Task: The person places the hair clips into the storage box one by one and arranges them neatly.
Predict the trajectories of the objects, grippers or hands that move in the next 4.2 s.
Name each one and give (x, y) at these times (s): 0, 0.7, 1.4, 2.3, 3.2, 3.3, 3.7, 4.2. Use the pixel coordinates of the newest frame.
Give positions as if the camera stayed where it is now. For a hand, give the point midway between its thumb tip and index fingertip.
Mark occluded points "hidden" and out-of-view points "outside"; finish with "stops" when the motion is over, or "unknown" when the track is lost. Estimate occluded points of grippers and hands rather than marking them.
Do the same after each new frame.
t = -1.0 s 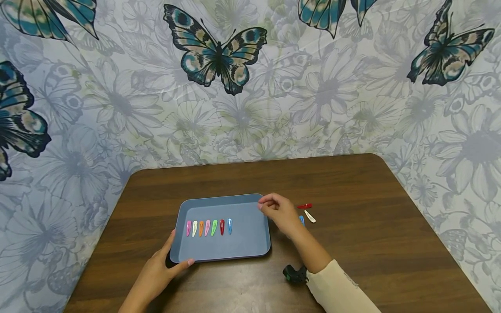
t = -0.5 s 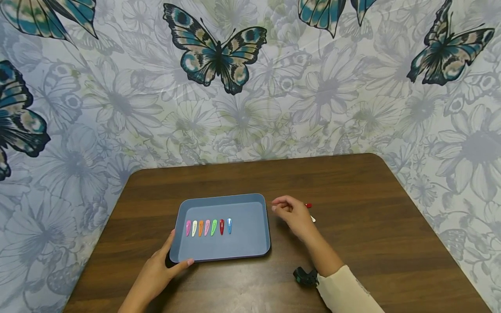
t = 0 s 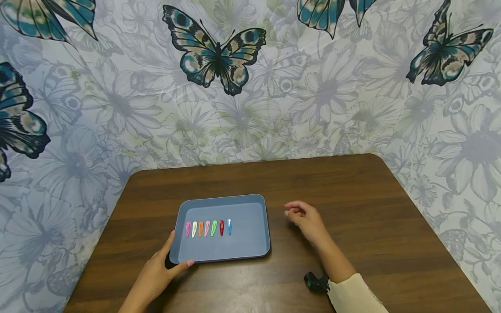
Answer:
blue snap hair clip: (302, 223) (302, 223) (301, 223) (302, 225) (294, 219) (292, 218) (284, 216) (274, 217)
right hand: (279, 210) (293, 216) (295, 219) (296, 220) (289, 214) (287, 214) (279, 213) (269, 214)

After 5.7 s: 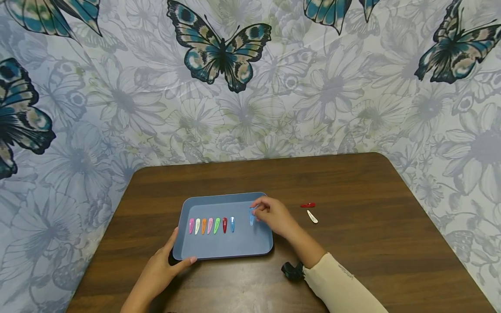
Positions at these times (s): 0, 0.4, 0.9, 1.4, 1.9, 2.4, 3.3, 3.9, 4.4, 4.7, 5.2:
blue snap hair clip: (252, 217) (243, 219) (239, 222) stops
right hand: (245, 210) (237, 212) (234, 216) (234, 218) (235, 217) (236, 218) (233, 205) (247, 199) (265, 198) (275, 200) (292, 201)

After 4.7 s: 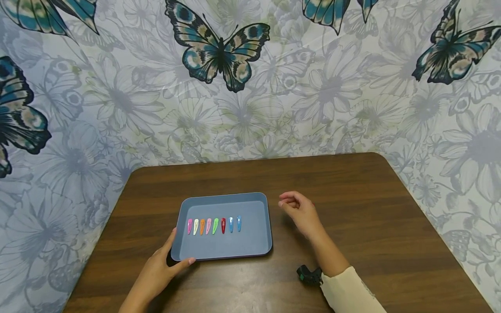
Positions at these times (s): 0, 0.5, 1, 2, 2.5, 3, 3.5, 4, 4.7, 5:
white snap hair clip: (311, 217) (311, 217) (311, 217) (310, 216) (310, 217) (311, 217) (301, 217) (293, 220) (274, 225) (268, 226)
right hand: (273, 200) (290, 201) (303, 208) (307, 219) (308, 220) (309, 220) (300, 215) (288, 214) (269, 219) (264, 220)

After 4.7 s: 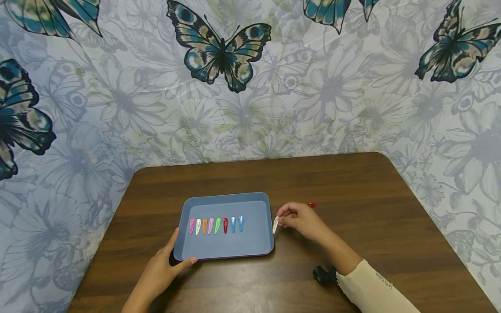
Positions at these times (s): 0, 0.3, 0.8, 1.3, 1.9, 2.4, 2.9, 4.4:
white snap hair clip: (276, 224) (270, 226) (263, 221) (255, 216) (250, 217) (251, 219) stops
right hand: (271, 219) (265, 220) (258, 215) (250, 211) (246, 210) (245, 213) (245, 214) (242, 204)

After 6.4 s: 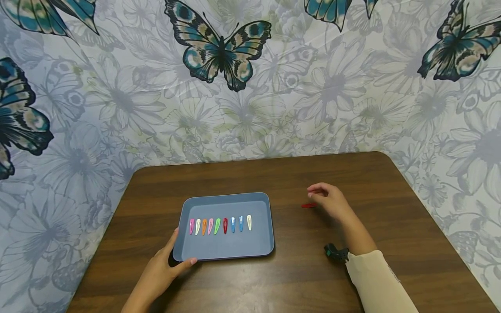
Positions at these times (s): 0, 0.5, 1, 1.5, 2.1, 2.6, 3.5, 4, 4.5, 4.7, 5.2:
red snap hair clip: (308, 205) (308, 205) (308, 205) (309, 205) (309, 205) (309, 205) (302, 201) (293, 206) (285, 209) (284, 209) (276, 211)
right hand: (302, 192) (308, 197) (308, 202) (308, 203) (307, 205) (307, 205) (298, 198) (290, 199) (282, 204) (280, 204) (273, 206)

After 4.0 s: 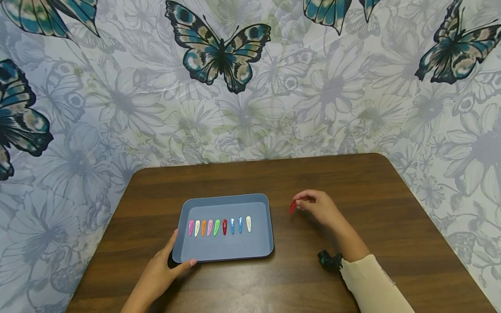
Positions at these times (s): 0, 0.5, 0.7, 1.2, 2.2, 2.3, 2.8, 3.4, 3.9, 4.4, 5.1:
red snap hair clip: (293, 207) (284, 211) (283, 211) (275, 213) (260, 220) (259, 220) stops
right hand: (289, 201) (281, 205) (280, 206) (273, 208) (255, 214) (255, 214) (252, 215) (250, 216) (250, 216) (249, 216) (263, 199)

